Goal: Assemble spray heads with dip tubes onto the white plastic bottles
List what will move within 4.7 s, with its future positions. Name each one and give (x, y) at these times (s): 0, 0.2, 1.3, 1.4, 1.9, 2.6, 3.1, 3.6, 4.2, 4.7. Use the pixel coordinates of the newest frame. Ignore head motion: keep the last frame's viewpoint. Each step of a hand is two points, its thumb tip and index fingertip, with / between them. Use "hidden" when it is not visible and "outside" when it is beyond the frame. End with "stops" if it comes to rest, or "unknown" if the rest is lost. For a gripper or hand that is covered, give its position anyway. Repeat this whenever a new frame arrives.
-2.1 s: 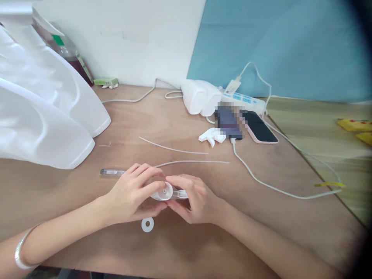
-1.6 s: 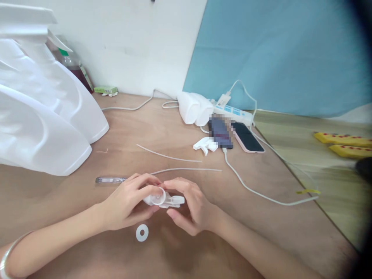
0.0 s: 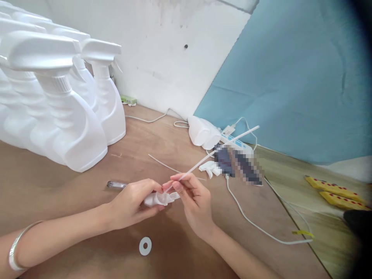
white trigger spray head: (159, 199) (159, 199) (160, 200) (160, 199) (157, 200) (155, 187) (141, 176) (143, 180) (143, 184) (143, 183)
thin white dip tube: (210, 155) (216, 158) (193, 151) (188, 153) (122, 169) (195, 142) (183, 150) (192, 162) (190, 179) (191, 179)
white plastic bottle: (210, 135) (210, 135) (210, 135) (210, 135) (210, 135) (210, 133) (233, 129) (326, 169) (331, 175) (324, 181)
left hand: (158, 205)/(162, 195) (157, 205)/(163, 196) (161, 205)/(164, 201) (162, 204)/(164, 201) (160, 204)/(163, 201) (158, 188)/(154, 181) (151, 172)/(145, 168) (155, 177)/(148, 175) (155, 184)/(150, 181) (154, 184)/(150, 181)
right hand: (175, 182)/(173, 182) (177, 184)/(174, 182) (163, 191)/(169, 195) (162, 191)/(169, 198) (164, 195)/(169, 205) (199, 133)/(208, 127) (273, 130)/(282, 120) outside outside outside

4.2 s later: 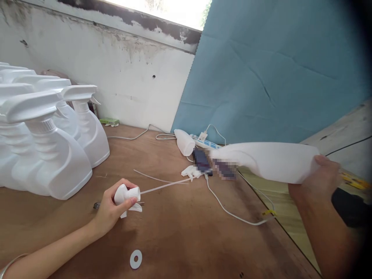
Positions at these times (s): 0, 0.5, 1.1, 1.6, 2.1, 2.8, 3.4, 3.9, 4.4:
white trigger spray head: (127, 198) (127, 197) (131, 201) (130, 192) (131, 197) (135, 219) (135, 212) (130, 196) (132, 197)
white plastic bottle: (272, 161) (270, 166) (185, 194) (185, 187) (189, 186) (190, 194) (190, 193) (185, 184) (185, 186)
left hand: (137, 195)/(134, 194) (137, 195)/(134, 193) (143, 196)/(140, 199) (143, 193)/(139, 189) (141, 200)/(143, 189) (141, 221)/(157, 204) (143, 214)/(150, 191) (142, 200)/(141, 188) (138, 200)/(140, 197)
right hand: (316, 159)/(310, 153) (312, 161)/(301, 155) (213, 184)/(208, 183) (208, 191)/(209, 178) (207, 193)/(207, 178) (203, 202)/(207, 186) (202, 198)/(209, 183) (204, 190)/(209, 188) (206, 191)/(208, 182)

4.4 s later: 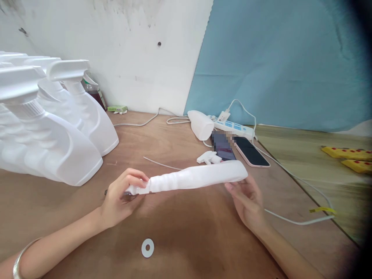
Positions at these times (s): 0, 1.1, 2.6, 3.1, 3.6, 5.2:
white trigger spray head: (137, 188) (135, 186) (147, 139) (179, 125) hidden (99, 76)
white plastic bottle: (201, 175) (202, 177) (209, 188) (201, 197) hidden (114, 127)
left hand: (145, 190)/(145, 187) (149, 191)/(141, 170) (165, 143)/(155, 63) (232, 147)/(228, 125) unknown

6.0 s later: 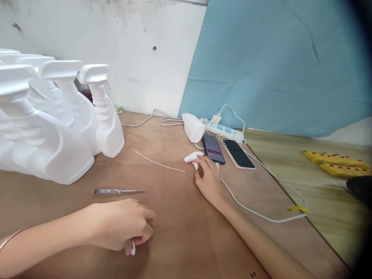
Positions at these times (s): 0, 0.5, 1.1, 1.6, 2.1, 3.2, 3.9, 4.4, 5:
white ring gasket: (133, 248) (156, 201) (159, 208) (154, 200) (159, 209) (159, 213) hidden hidden hidden
white trigger spray head: (195, 158) (182, 164) (171, 188) (164, 202) (165, 208) (158, 214) (156, 211) (158, 206) (159, 200)
left hand: (134, 249)/(136, 243) (157, 202)/(169, 206) (159, 209)/(159, 211) (159, 208)/(154, 211) (161, 210)/(153, 209) (161, 225)/(159, 212) (156, 218)/(159, 221) (156, 210)/(159, 203) (159, 209)/(159, 196)
right hand: (200, 170)/(193, 161) (188, 173)/(181, 168) (174, 189)/(173, 184) (159, 213)/(157, 194) (161, 213)/(154, 202) (154, 235)/(155, 210) (162, 217)/(159, 219) (170, 201)/(169, 185) (180, 178)/(179, 183)

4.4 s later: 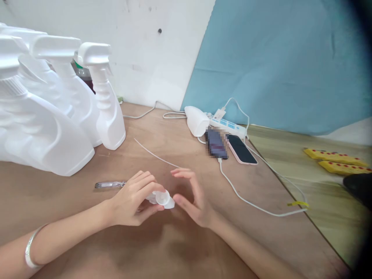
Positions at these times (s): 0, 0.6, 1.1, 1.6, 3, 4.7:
white trigger spray head: (161, 199) (161, 194) (162, 193) (162, 195) (160, 199) (155, 188)
thin white dip tube: (157, 157) (160, 159) (223, 148) (203, 160) (225, 161) (177, 181)
white plastic bottle: (197, 121) (197, 121) (197, 121) (197, 121) (197, 121) (321, 108)
left hand: (161, 203)/(163, 196) (164, 203)/(163, 189) (165, 202)/(163, 187) (166, 203)/(164, 189) (166, 208)/(162, 195) (160, 195)/(157, 170)
right hand: (174, 195)/(174, 178) (184, 172)/(183, 177) (184, 173)/(184, 177) (171, 185)/(171, 189) (167, 197)/(167, 199) outside

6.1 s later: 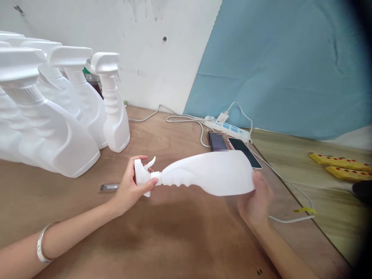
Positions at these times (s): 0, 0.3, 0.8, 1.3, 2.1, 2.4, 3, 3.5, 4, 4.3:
white trigger spray head: (145, 174) (142, 164) (146, 170) (140, 164) (142, 166) (143, 166) (142, 166) (145, 168) (143, 167) (140, 164)
white plastic bottle: (210, 173) (209, 167) (210, 172) (203, 164) (202, 165) (203, 168) (205, 168) (208, 169) (206, 163) (200, 167)
left hand: (157, 177)/(147, 160) (155, 171)/(146, 156) (158, 179)/(150, 160) (152, 168)/(144, 155) (156, 172)/(148, 160) (157, 174)/(148, 161) (157, 172)/(148, 161) (158, 176)/(150, 164) (158, 175)/(149, 161) (154, 170)/(145, 158)
right hand: (255, 173)/(245, 172) (241, 181)/(241, 172) (246, 172)/(250, 182) (228, 179)/(234, 167) (225, 175)/(230, 171) (230, 173)/(232, 170) (233, 181)/(235, 163) (242, 172)/(244, 180) (234, 176)/(240, 163) (230, 174)/(232, 171)

